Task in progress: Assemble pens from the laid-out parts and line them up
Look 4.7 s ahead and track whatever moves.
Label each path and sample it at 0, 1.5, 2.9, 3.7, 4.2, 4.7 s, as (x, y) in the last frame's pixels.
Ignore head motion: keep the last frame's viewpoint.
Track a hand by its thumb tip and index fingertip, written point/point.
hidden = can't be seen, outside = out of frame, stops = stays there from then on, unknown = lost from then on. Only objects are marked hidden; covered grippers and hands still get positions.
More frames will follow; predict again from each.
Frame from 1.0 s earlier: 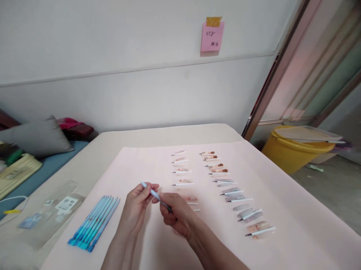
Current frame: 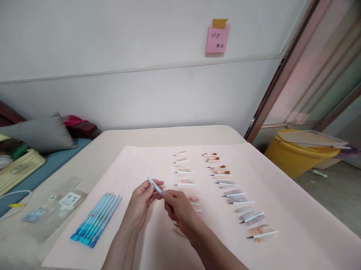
light blue pen: (159, 190) (163, 192) (160, 195) (161, 195) stops
right hand: (163, 192)/(161, 201) (166, 191)/(163, 200) (163, 192)/(159, 202) (164, 192)/(161, 201) (164, 191)/(158, 201) (170, 188)/(165, 195)

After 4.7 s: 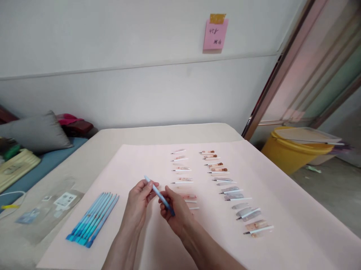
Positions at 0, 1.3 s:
left hand: (152, 182)/(154, 184) (118, 197)/(117, 199)

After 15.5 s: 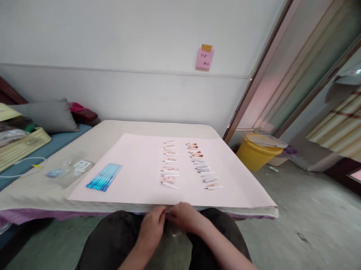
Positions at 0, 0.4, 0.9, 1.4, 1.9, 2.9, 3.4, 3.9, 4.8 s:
pale pink pen front barrel: (168, 187) (168, 187) (168, 187) (164, 186) (164, 186) (152, 175) (152, 174) (159, 176) (147, 173)
white pen refill: (170, 185) (170, 185) (170, 185) (170, 185) (170, 185) (164, 184) (164, 183) (165, 181) (154, 177)
left hand: (163, 212)/(168, 211) (155, 176)/(153, 176) (164, 187)/(163, 187) (165, 182)/(165, 183) (163, 180)/(162, 181) (152, 172)/(152, 172) (154, 170)/(153, 172) (161, 173)/(162, 176) (151, 171)/(148, 171)
right hand: (172, 217)/(173, 217) (177, 186)/(177, 187) (172, 188)/(172, 189) (168, 189)/(169, 189) (169, 184)/(170, 185) (174, 185)/(173, 188) (172, 184)/(172, 187) (171, 183)/(171, 188) (177, 182)/(175, 181)

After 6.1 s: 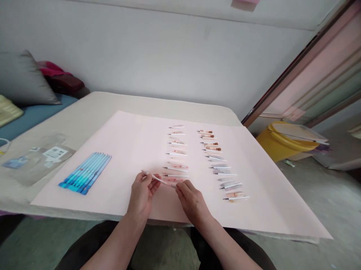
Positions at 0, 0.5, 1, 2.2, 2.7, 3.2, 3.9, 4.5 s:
pale pink pen front barrel: (148, 174) (149, 175) (152, 173) (162, 167) (156, 164) stops
pink patterned pen rear barrel: (175, 186) (174, 187) (174, 187) (179, 179) (172, 175) stops
left hand: (153, 174)/(151, 175) (154, 174)/(152, 174) (156, 172)/(156, 174) (165, 165)/(164, 167) (160, 163)/(161, 162) (159, 162)/(158, 161) (158, 162)/(156, 158) (160, 164)/(154, 155)
right hand: (179, 188)/(176, 191) (178, 189)/(175, 192) (179, 189)/(177, 192) (185, 179)/(184, 179) (181, 177)/(179, 184) (181, 177)/(180, 184) (182, 177)/(180, 185) (184, 174)/(181, 182)

